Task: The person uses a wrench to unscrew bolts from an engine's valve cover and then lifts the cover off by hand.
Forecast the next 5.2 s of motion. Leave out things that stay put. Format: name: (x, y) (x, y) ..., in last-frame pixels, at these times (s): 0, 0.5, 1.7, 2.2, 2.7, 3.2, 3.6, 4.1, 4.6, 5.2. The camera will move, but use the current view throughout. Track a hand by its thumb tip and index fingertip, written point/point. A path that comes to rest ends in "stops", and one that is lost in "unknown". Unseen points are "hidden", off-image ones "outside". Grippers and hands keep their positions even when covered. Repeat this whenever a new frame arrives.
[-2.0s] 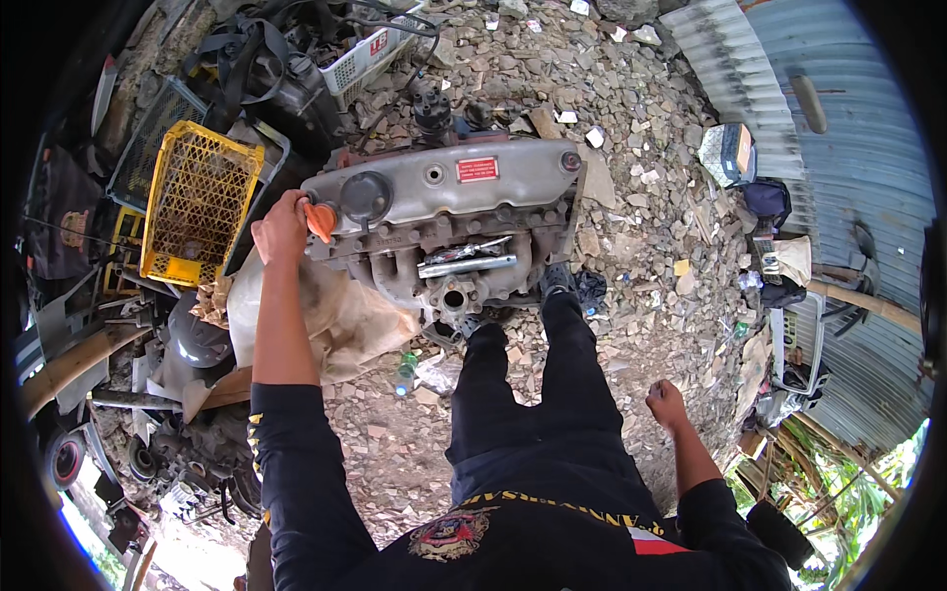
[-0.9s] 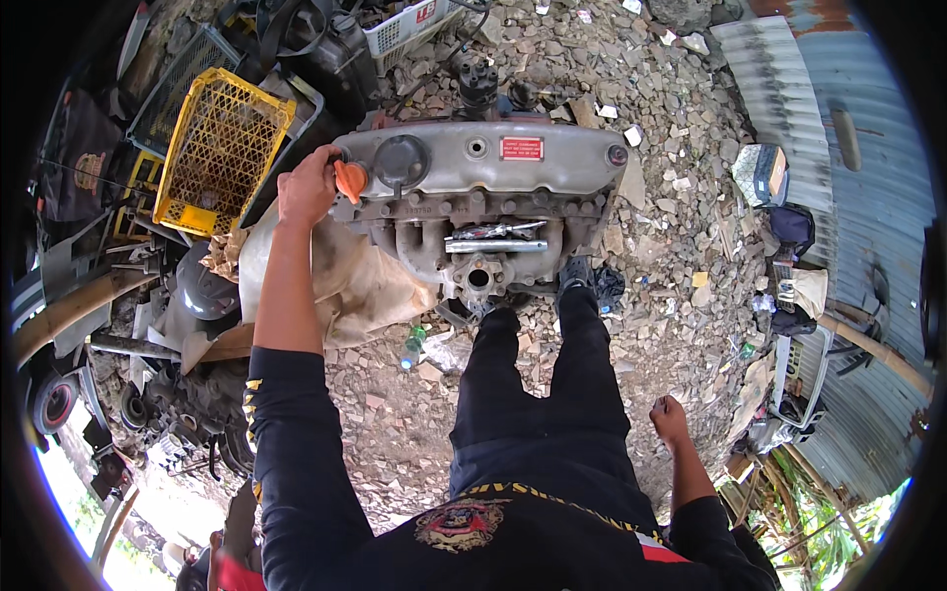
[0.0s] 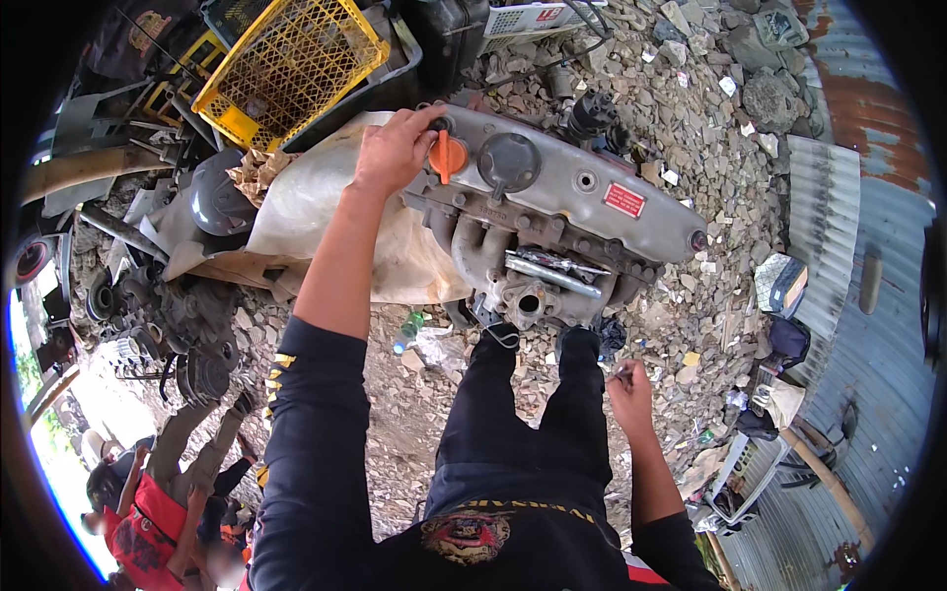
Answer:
silver open-ended wrench: (623, 375) (601, 253) (589, 248) stops
right hand: (612, 376)/(617, 368) (628, 268)/(628, 267) (618, 261)/(622, 270) stops

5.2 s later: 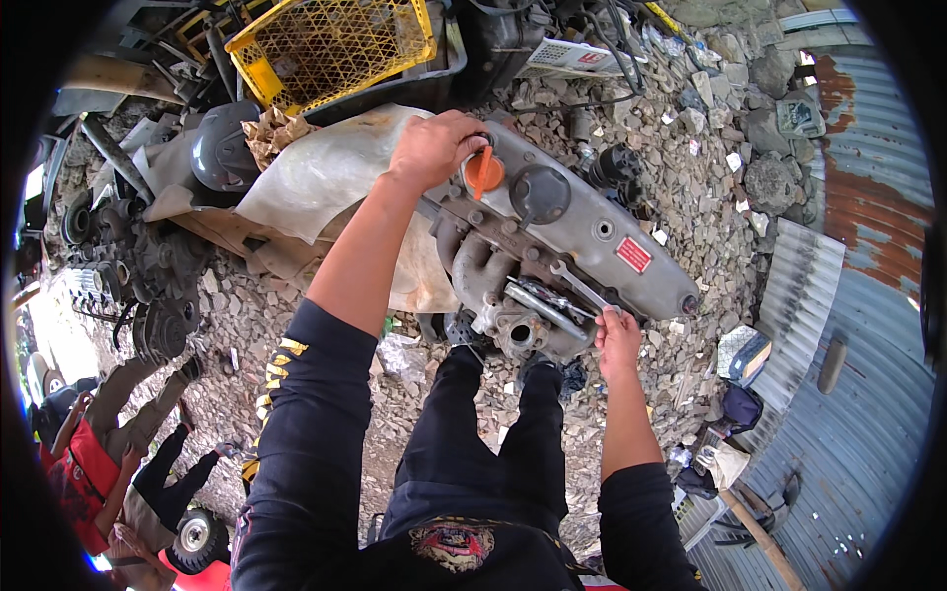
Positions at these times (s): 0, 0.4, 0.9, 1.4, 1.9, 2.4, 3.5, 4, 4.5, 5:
silver open-ended wrench: (584, 288) (584, 288) (584, 288) (588, 294) (586, 297) (584, 295) (565, 295) stops
small dark cover nut: (481, 139) (481, 138) (483, 140) (446, 184) (479, 269) (479, 270) hidden hidden hidden hidden
left hand: (479, 142)/(485, 130) (478, 143)/(487, 132) (481, 145)/(488, 138) (438, 182)/(449, 179) (484, 272)/(479, 248) (475, 276)/(479, 253) (406, 374)/(410, 361) (451, 184)/(404, 179) (448, 127)/(436, 134) (446, 137)/(418, 124)
right hand: (607, 306)/(608, 313) (607, 307)/(609, 313) (607, 307)/(609, 313) (609, 310)/(611, 314) (607, 312)/(608, 316) (606, 310)/(607, 312) (628, 295)/(649, 230) (624, 299)/(641, 236) (709, 300)/(717, 277) (678, 320)/(689, 297)

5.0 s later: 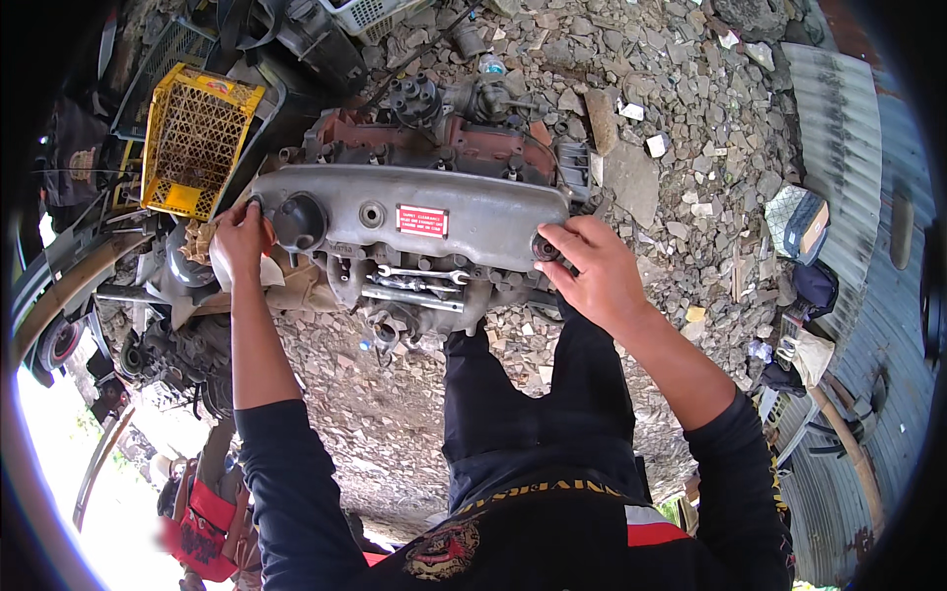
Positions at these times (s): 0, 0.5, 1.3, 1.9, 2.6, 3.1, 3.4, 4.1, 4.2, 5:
round dark sealing washer: (546, 247) (593, 287) (449, 262) (459, 278) stops
round dark sealing washer: (256, 204) (250, 208) (252, 205) (251, 205) (218, 209) (307, 278) (362, 268) (373, 257) stops
left hand: (253, 204)/(239, 204) (264, 199)/(246, 199) (264, 193)/(249, 191) (268, 196)/(258, 198) (231, 198)/(219, 197) (329, 269)/(311, 257) (379, 271)/(363, 253) (268, 225)/(257, 217) (273, 209)/(266, 204) (265, 217)/(255, 208)
right hand: (547, 267)/(546, 230) (573, 303)/(585, 270) (452, 275)/(455, 246) (496, 309)/(495, 286) (503, 313)/(503, 288) (524, 318)/(522, 292) (534, 324)/(534, 298) (532, 220)/(576, 188) (533, 216)/(566, 186) (528, 270)/(553, 187)

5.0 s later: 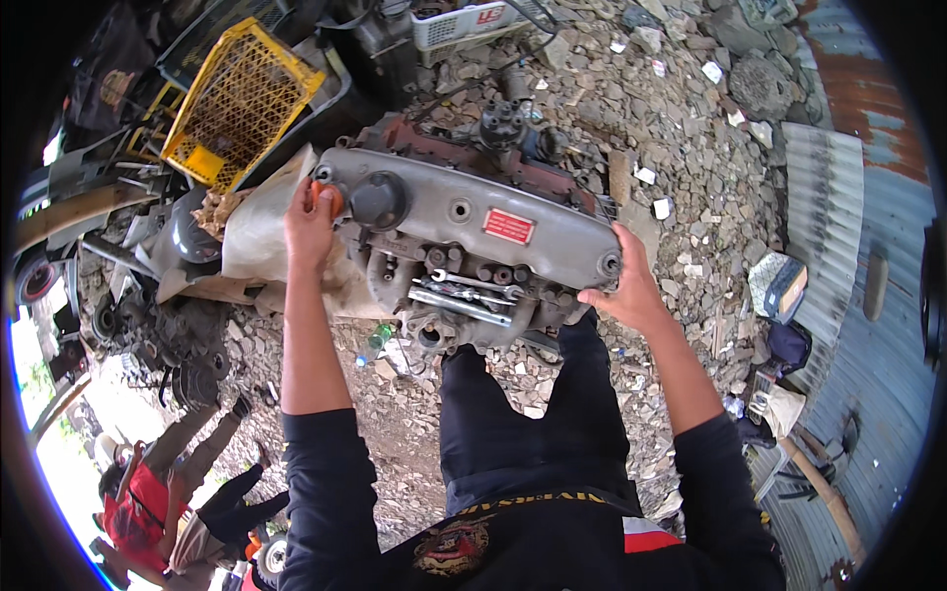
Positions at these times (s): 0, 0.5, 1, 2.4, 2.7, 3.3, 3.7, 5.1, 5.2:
grey metal valve cover with orange cap: (466, 216) (464, 216) (449, 300) (493, 365) (484, 381) (442, 365) (412, 342) (438, 294) (438, 290)
left hand: (327, 191)/(312, 181) (340, 183)/(321, 166) (273, 249)/(255, 224) (345, 385)/(308, 348) (321, 379)/(307, 349) (300, 370)/(281, 330) (292, 325)/(285, 286) (320, 257)/(320, 259) (320, 250)/(318, 251)
right hand: (583, 292)/(617, 224) (593, 298)/(602, 223) (590, 394)/(633, 319) (652, 364)/(648, 335) (643, 397)/(658, 363) (599, 384)/(602, 354) (570, 373)/(577, 347) (609, 284)/(583, 310) (604, 287)/(580, 314)

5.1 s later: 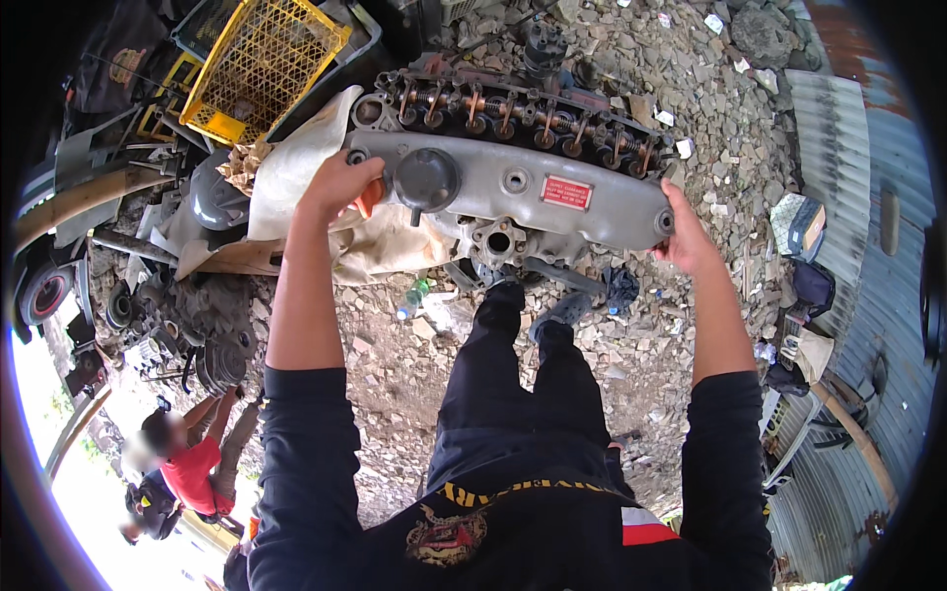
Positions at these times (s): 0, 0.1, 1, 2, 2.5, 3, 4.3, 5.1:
left hand: (380, 165)/(375, 174) (378, 160)/(372, 168) (336, 181)/(317, 179) (391, 362)/(387, 348) (350, 185)/(329, 173) (370, 142)/(383, 138) (410, 200)/(416, 201) (320, 173)/(358, 166)
right hand: (668, 178)/(645, 211) (664, 183)/(642, 216) (691, 220)/(686, 220) (686, 365)/(685, 363) (639, 213)/(674, 196) (633, 226)/(674, 211) (652, 217)/(630, 223) (666, 222)/(644, 220)

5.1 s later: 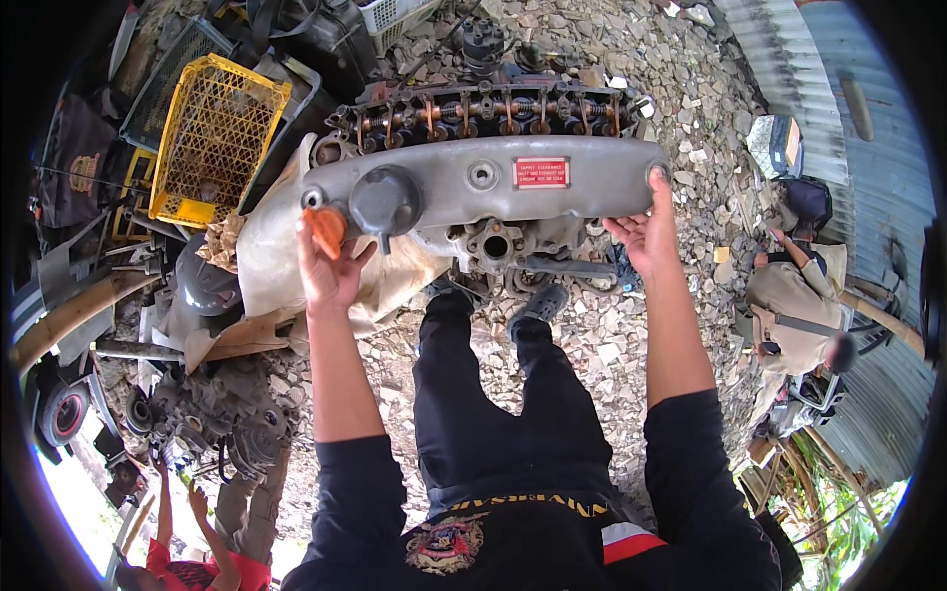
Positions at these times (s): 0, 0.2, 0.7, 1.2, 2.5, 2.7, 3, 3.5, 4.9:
grey metal valve cover with orange cap: (482, 180) (472, 210) (419, 350) (449, 379) (449, 369) (447, 368) (444, 356) (443, 328) (467, 204)
bunch of metal socket tools: hidden hidden (518, 203) (504, 203) (566, 167) (586, 173) (525, 197) (581, 185) (740, 286)
left hand: (294, 225)/(331, 211) (280, 301)/(327, 255) (330, 390)/(346, 328) (374, 372)/(400, 340) (358, 373)/(380, 334) (355, 372)/(377, 331) (349, 363)/(371, 318) (343, 346)/(370, 295) (403, 230)/(411, 210)
right hand: (655, 173)/(631, 181) (666, 208)/(634, 210) (569, 403)/(578, 327) (543, 217)/(539, 208) (576, 211)/(568, 207) (573, 218)/(560, 213) (547, 219)/(554, 194) (585, 211)/(590, 198) (717, 294)/(717, 306)

